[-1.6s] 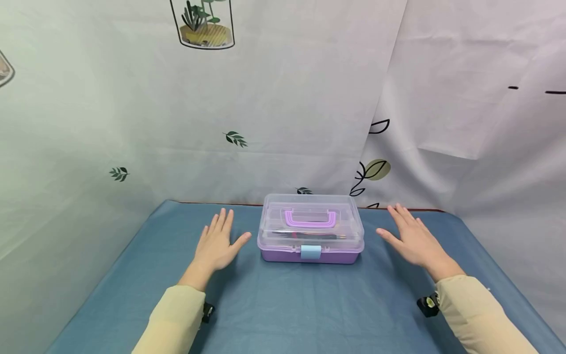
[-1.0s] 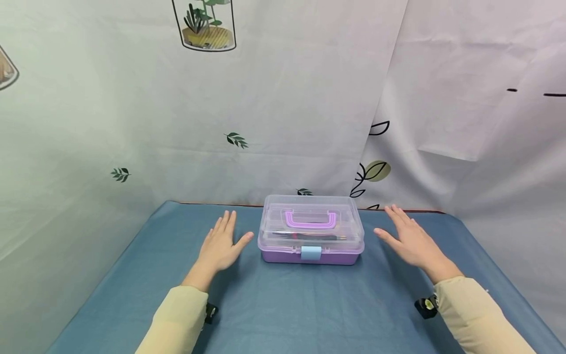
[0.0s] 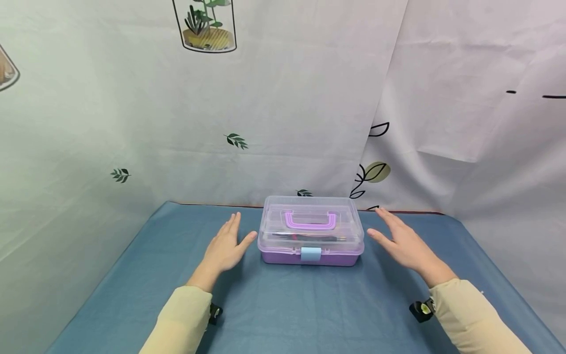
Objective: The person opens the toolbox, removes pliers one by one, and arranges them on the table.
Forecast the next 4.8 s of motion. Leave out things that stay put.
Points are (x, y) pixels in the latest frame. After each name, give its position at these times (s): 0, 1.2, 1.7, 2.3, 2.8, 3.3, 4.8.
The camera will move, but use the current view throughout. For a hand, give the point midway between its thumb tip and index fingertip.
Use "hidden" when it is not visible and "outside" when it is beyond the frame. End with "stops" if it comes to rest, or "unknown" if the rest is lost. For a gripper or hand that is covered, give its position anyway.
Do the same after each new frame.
left hand: (241, 224) (245, 221) (248, 221) (253, 221) (255, 220) (259, 221) (261, 222)
right hand: (372, 220) (364, 220) (359, 222) (350, 232) (343, 238) (333, 246) (316, 261)

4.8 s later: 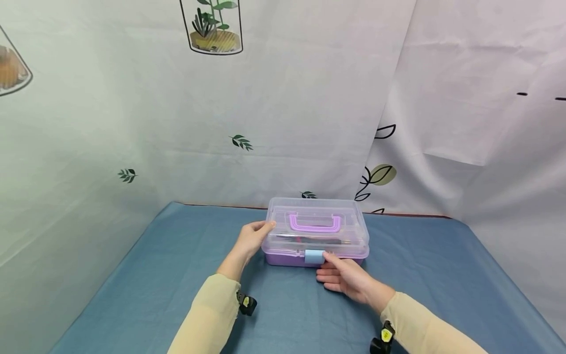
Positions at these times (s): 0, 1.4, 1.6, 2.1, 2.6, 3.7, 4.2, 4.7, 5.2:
right hand: (320, 264) (316, 260) (317, 261) (317, 264) (318, 274) (321, 275) (321, 275) (318, 276) (321, 270)

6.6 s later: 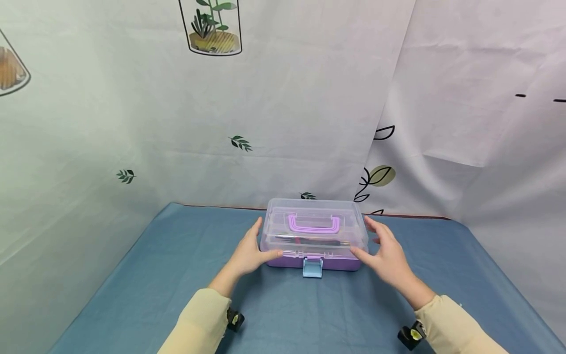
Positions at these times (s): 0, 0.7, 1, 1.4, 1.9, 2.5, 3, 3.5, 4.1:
left hand: (266, 235) (270, 240) (273, 241) (273, 241) (270, 243) (268, 241) (266, 233) (264, 228) (258, 223)
right hand: (356, 235) (357, 242) (350, 243) (348, 245) (348, 249) (348, 251) (354, 242) (359, 233) (362, 230)

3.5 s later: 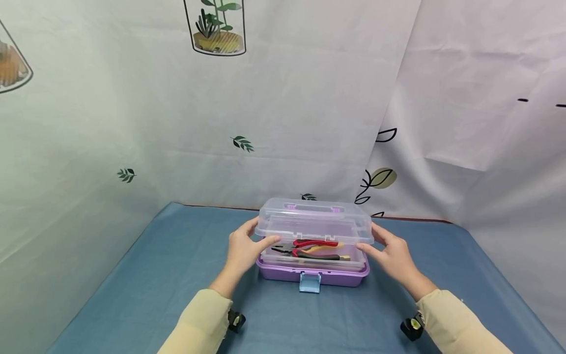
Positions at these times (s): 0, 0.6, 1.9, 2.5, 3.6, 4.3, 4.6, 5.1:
left hand: (265, 229) (259, 224) (261, 205) (262, 200) (264, 188) (267, 184) (266, 180) (263, 178)
right hand: (361, 235) (364, 232) (363, 213) (362, 207) (361, 196) (361, 191) (360, 187) (363, 186)

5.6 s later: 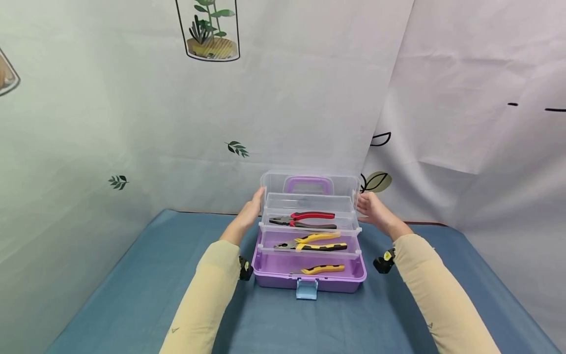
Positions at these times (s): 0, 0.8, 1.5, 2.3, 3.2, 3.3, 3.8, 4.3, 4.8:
purple toolbox with clear lid: (310, 238) (308, 238) (308, 251) (308, 252) (309, 256) stops
left hand: (258, 192) (254, 204) (254, 214) (252, 215) (253, 221) (253, 222) (253, 224) (252, 225) (258, 231)
right hand: (355, 194) (351, 205) (351, 218) (354, 215) (350, 223) stops

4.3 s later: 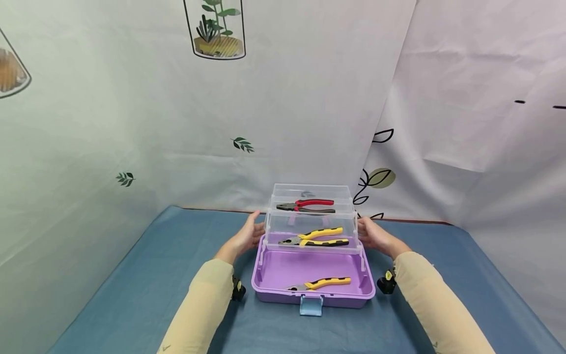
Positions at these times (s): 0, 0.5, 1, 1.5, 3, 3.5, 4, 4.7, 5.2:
left hand: (257, 220) (263, 225) (262, 242) (258, 256) (256, 263) stops
right hand: (353, 222) (352, 219) (353, 211) (344, 208) (322, 213) (320, 208) (315, 207) (309, 206) (309, 205)

